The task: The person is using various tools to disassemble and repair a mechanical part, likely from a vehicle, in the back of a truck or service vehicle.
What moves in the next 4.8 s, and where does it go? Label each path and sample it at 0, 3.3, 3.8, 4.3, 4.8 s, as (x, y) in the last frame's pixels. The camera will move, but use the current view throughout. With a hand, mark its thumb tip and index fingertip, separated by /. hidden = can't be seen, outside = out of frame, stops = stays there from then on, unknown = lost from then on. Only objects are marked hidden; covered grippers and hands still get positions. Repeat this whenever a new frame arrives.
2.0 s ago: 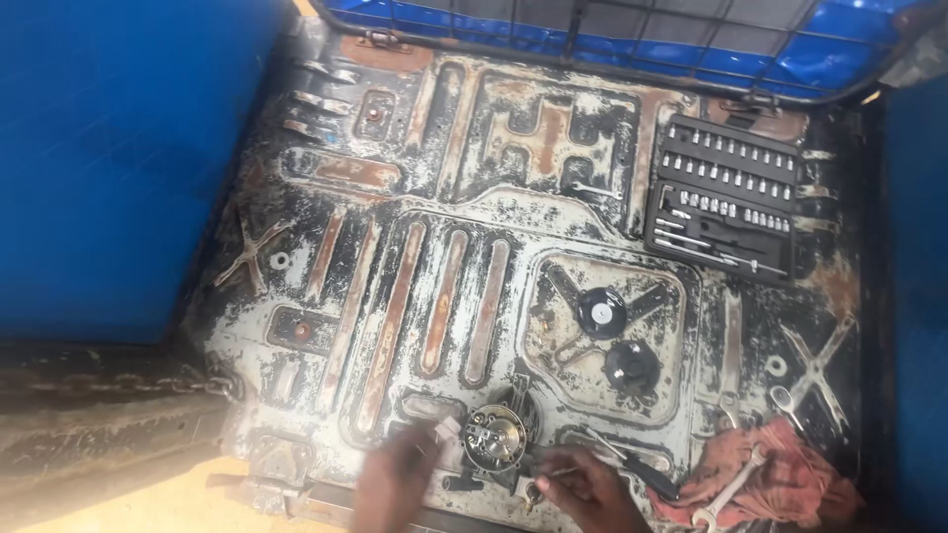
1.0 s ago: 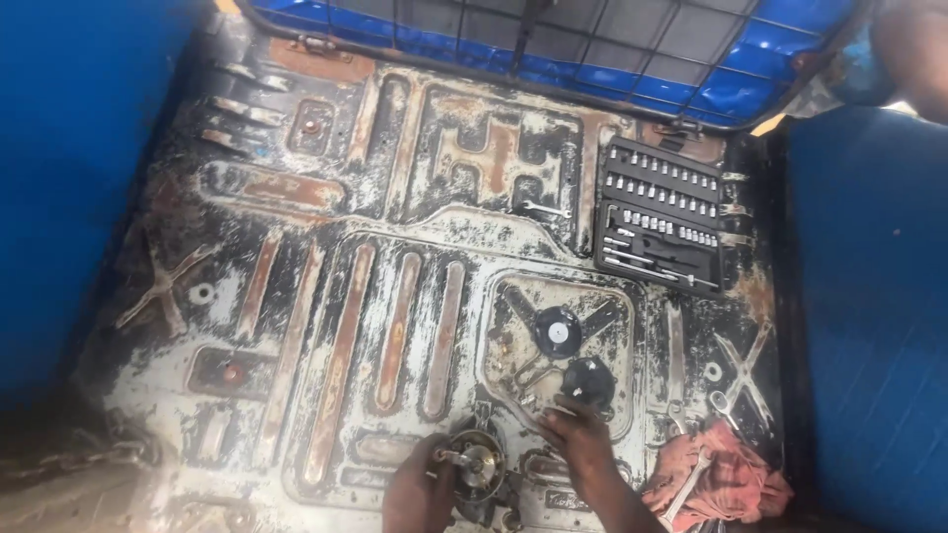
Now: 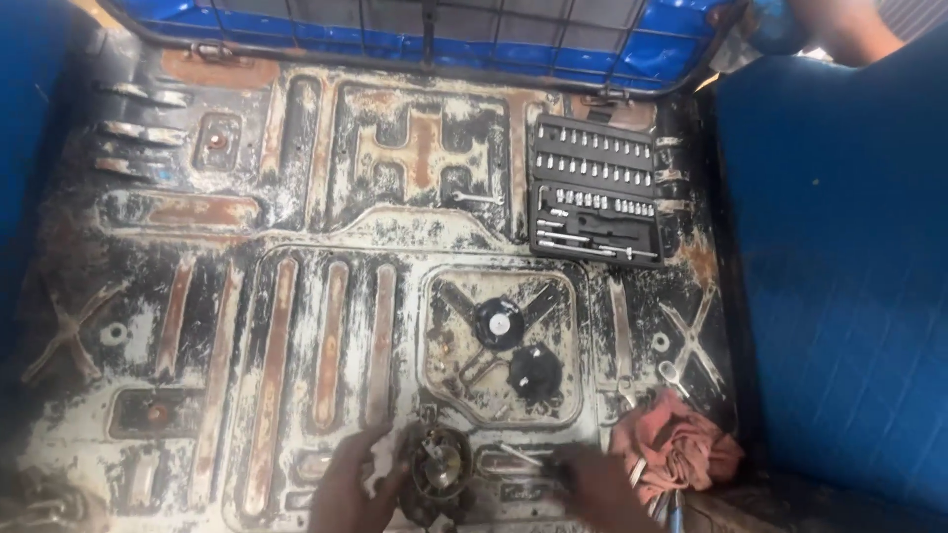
round metal regulator body: (438, 465) (438, 465) (438, 465) (438, 465) (483, 454)
black-handled screwdriver: (545, 463) (582, 333) (542, 443) (518, 482) (557, 479)
right hand: (552, 486)/(551, 458) (599, 328)/(592, 320) (555, 429)/(549, 419) (546, 524)/(533, 500) (559, 499)/(559, 477)

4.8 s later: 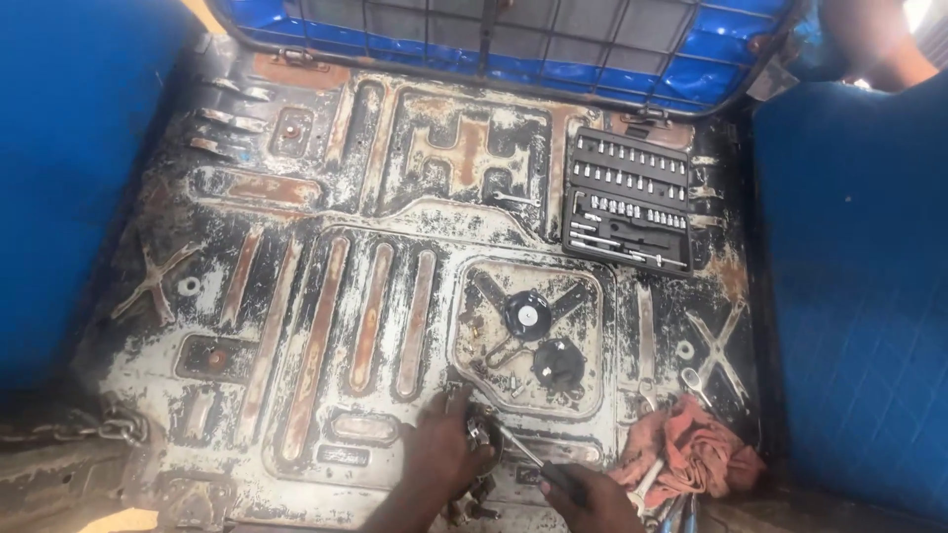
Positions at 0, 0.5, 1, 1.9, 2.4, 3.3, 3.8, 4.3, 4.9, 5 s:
round metal regulator body: (478, 437) (490, 450) (495, 447) (496, 446) (496, 444) (500, 444) (500, 450) (506, 452) (480, 459) (482, 456)
black-handled screwdriver: (545, 468) (533, 444) (530, 435) (528, 427) (530, 423) (534, 424) (531, 419) (538, 420) (471, 406) (470, 407)
left hand: (487, 445)/(464, 384) (480, 425)/(471, 410) (477, 422)/(473, 413) (480, 421)/(471, 415) (482, 420)/(471, 416) (482, 419)/(474, 414) (475, 428)/(481, 407) (483, 429)/(482, 401) (454, 446)/(452, 400) (454, 446)/(449, 402)
right hand: (546, 488)/(549, 469) (534, 457)/(530, 431) (532, 447)/(529, 429) (531, 440)/(526, 420) (533, 436)/(526, 414) (534, 434)/(531, 418) (534, 433)/(527, 423) (540, 407)/(557, 423) (495, 410)/(500, 404) (480, 420)/(477, 408)

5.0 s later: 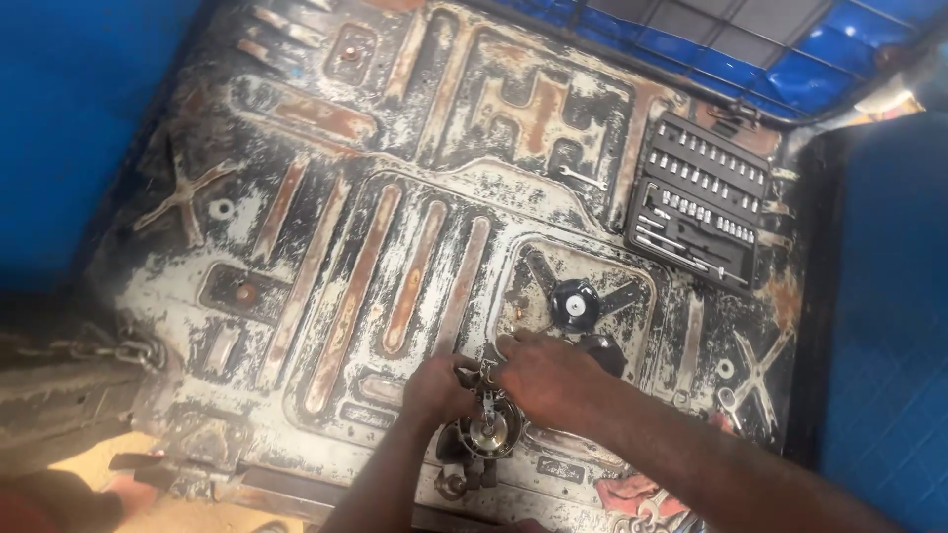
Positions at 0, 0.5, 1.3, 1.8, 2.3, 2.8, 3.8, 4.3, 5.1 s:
black-handled screwdriver: (508, 383) (506, 389) (501, 403) (501, 406) (499, 398) (501, 396) (495, 392) (501, 393) (507, 388)
left hand: (478, 419)/(475, 372) (475, 411)/(463, 375) (470, 413)/(487, 387) (482, 425)/(487, 412) (488, 409)/(488, 394) (483, 402)/(484, 396) (490, 415)/(484, 396) (493, 413)/(484, 395) (493, 411)/(486, 402)
right hand: (520, 399)/(517, 386) (518, 407)/(524, 383) (530, 442)/(516, 418) (536, 423)/(524, 413) (494, 388)/(523, 392) (501, 382)/(523, 387) (514, 410)/(492, 375) (526, 389)/(517, 378) (514, 381)/(521, 377)

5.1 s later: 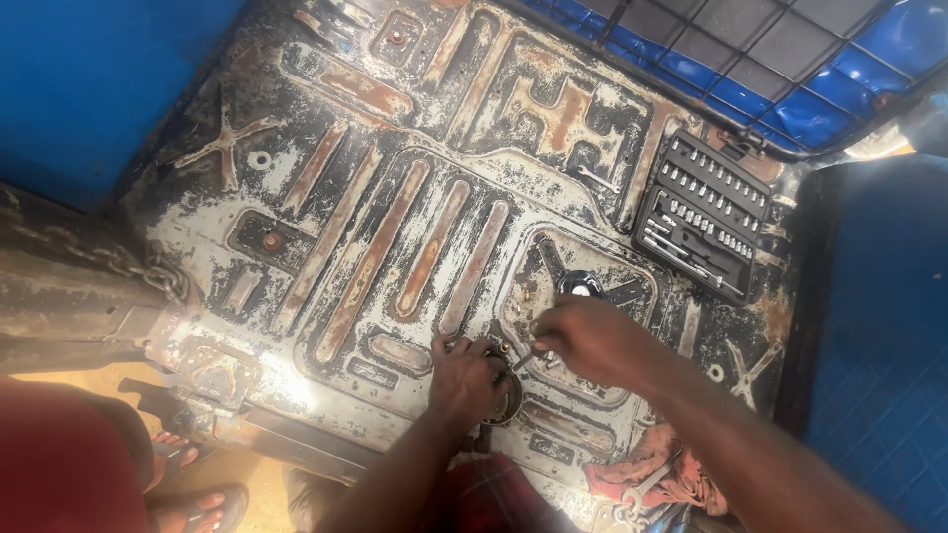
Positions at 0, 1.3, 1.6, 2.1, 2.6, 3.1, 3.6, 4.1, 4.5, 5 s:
black-handled screwdriver: (529, 355) (661, 406) (631, 412) (546, 368) (521, 348) (500, 336) (489, 326) (478, 310) (478, 327) (486, 309)
left hand: (508, 385)/(502, 376) (517, 322)/(510, 308) (485, 376)/(466, 346) (481, 384)/(439, 335) (480, 378)/(440, 331) (483, 375)/(443, 330) (485, 375)/(447, 330) (486, 375)/(450, 332) (484, 376)/(456, 350) (476, 376)/(449, 338)
right hand: (536, 347)/(541, 347) (679, 402)/(670, 404) (649, 409)/(642, 409) (541, 376)/(538, 365) (512, 351)/(523, 347) (496, 335)/(513, 334) (491, 332)/(506, 312) (453, 257)/(452, 285) (464, 265)/(477, 297) (495, 311)/(487, 313)

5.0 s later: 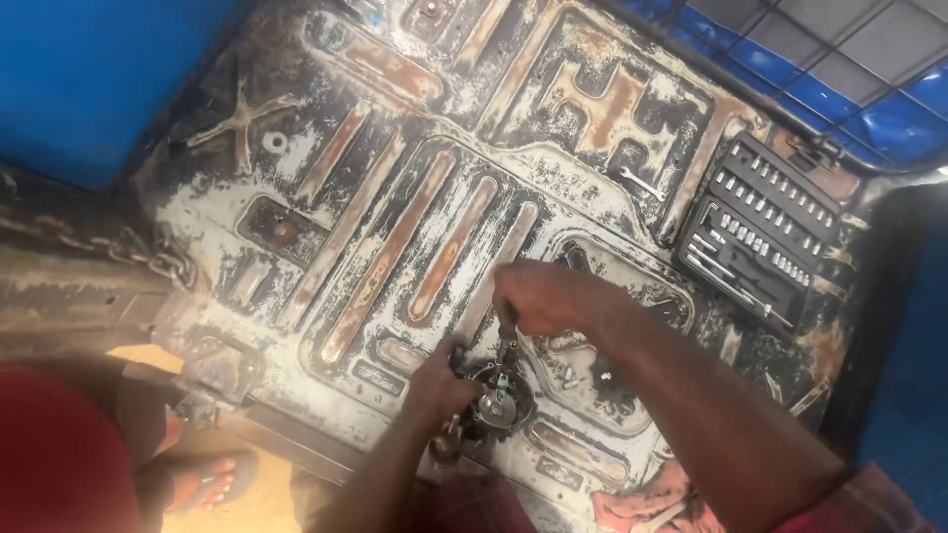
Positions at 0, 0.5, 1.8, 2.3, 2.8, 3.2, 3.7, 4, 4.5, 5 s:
black-handled screwdriver: (507, 326) (487, 330) (501, 310) (494, 312) (500, 311) (500, 312) (495, 311) (493, 316) (517, 322) (631, 375)
left hand: (488, 390)/(465, 344) (482, 381)/(467, 348) (508, 355)/(498, 348) (504, 352)/(502, 343) (499, 349)/(501, 345) (498, 347)/(497, 341) (503, 350)/(494, 347) (508, 360)/(493, 351) (486, 378)/(491, 363) (493, 391)/(491, 381)
right hand: (516, 330)/(507, 329) (490, 353)/(491, 330) (489, 297)/(510, 294) (489, 309)/(490, 302) (500, 298)/(494, 294) (496, 297)/(497, 297) (500, 303)/(495, 300) (488, 306)/(502, 298) (526, 329)/(520, 334) (619, 391)/(606, 381)

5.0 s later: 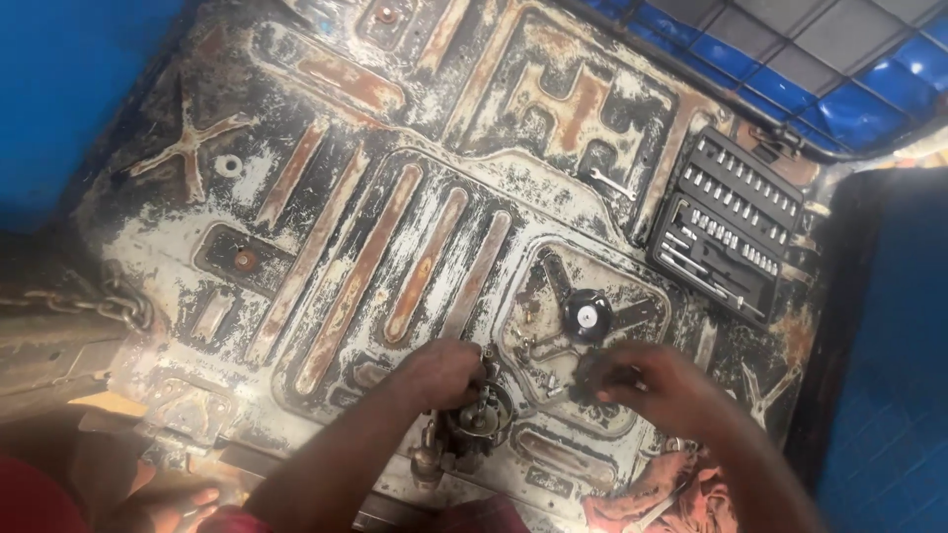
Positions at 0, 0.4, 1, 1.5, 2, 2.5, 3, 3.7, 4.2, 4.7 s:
round metal regulator body: (477, 417) (486, 419) (500, 428) (500, 428) (500, 428) (500, 428) (500, 428) (500, 428) (492, 420) (467, 427)
black-handled screwdriver: (610, 379) (656, 453) (631, 493) (615, 480) (612, 483) (604, 474) (604, 479) (618, 490) (617, 481) (611, 494)
small silver metal lever: hidden hidden hidden (490, 405) (506, 358) (513, 362) (457, 361) (536, 248) stops
left hand: (474, 402)/(471, 391) (467, 395)/(473, 387) (518, 333)/(522, 330) (493, 431)/(477, 421) (492, 371)/(498, 362) (526, 357)/(540, 350) (472, 355)/(466, 342) (409, 392)/(381, 376) (442, 456)/(431, 431) (387, 425)/(404, 434)
right hand: (599, 397)/(586, 387) (678, 464)/(666, 451) (642, 503)/(641, 494) (627, 472)/(630, 457) (630, 479)/(635, 467) (624, 470)/(628, 459) (624, 474)/(627, 463) (676, 485)/(682, 467) (649, 494)/(649, 465) (620, 472)/(619, 459)

